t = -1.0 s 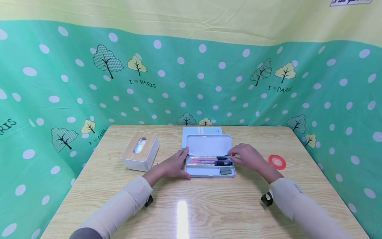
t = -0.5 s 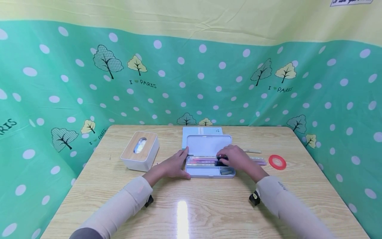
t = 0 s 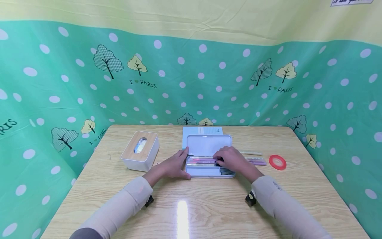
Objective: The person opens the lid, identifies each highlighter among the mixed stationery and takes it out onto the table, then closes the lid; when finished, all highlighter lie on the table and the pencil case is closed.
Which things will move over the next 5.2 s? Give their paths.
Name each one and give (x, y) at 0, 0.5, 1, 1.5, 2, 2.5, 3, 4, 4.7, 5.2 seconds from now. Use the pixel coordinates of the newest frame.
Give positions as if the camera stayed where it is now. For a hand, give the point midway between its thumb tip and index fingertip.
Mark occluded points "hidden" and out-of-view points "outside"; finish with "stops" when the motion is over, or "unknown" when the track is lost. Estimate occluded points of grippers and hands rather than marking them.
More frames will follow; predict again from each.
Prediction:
purple-pink highlighter: (204, 160) (204, 160) (207, 159) (224, 156) (245, 153) (250, 154) stops
right hand: (213, 162) (212, 161) (217, 161) (231, 159) (252, 156) (261, 158) (260, 158) (258, 155) (238, 154) (224, 155)

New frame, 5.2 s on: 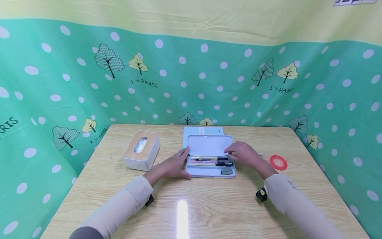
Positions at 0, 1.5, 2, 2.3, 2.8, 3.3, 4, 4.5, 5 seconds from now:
pale yellow highlighter: (204, 158) (203, 158) (205, 158) (209, 157) (219, 156) (233, 156) (247, 159) (252, 164) (253, 166)
right hand: (225, 156) (212, 158) (215, 158) (218, 158) (230, 158) (241, 159) (258, 163) (263, 167) (264, 168)

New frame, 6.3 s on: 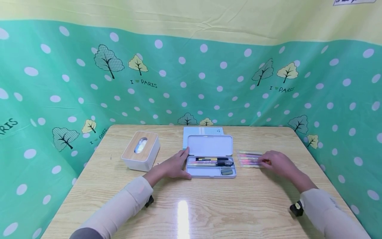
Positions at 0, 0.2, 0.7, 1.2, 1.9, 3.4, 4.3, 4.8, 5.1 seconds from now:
pink highlighter: (202, 163) (202, 163) (202, 163) (202, 163) (202, 163) (213, 160) (237, 159) (249, 163) (252, 165)
right hand: (259, 164) (253, 162) (238, 159) (223, 160) (210, 162) (222, 162) (247, 163) (258, 166) (262, 168)

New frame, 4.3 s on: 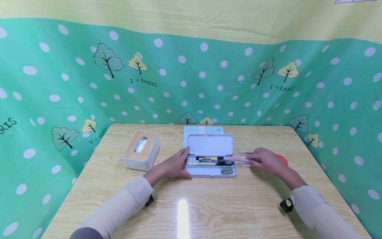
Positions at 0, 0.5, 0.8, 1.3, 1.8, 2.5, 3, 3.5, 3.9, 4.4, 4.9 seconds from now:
pink highlighter: (237, 159) (249, 163) (253, 165) (254, 168) stops
right hand: (247, 162) (258, 166) (262, 167) (264, 170) (265, 171) (265, 168) (252, 165) (238, 161) (226, 161) (214, 163) (210, 166)

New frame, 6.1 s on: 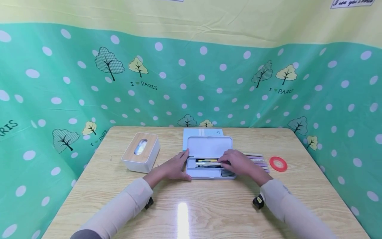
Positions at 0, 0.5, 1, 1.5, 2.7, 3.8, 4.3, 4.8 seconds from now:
pale yellow highlighter: (208, 164) (220, 161) (235, 160) (247, 165) (255, 173) stops
right hand: (218, 166) (230, 164) (245, 164) (257, 168) (266, 176) (256, 159) (238, 148) (229, 141)

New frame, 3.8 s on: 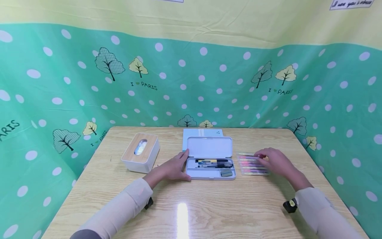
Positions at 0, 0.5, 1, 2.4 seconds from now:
right hand: (255, 159) (238, 148) (228, 142) unknown

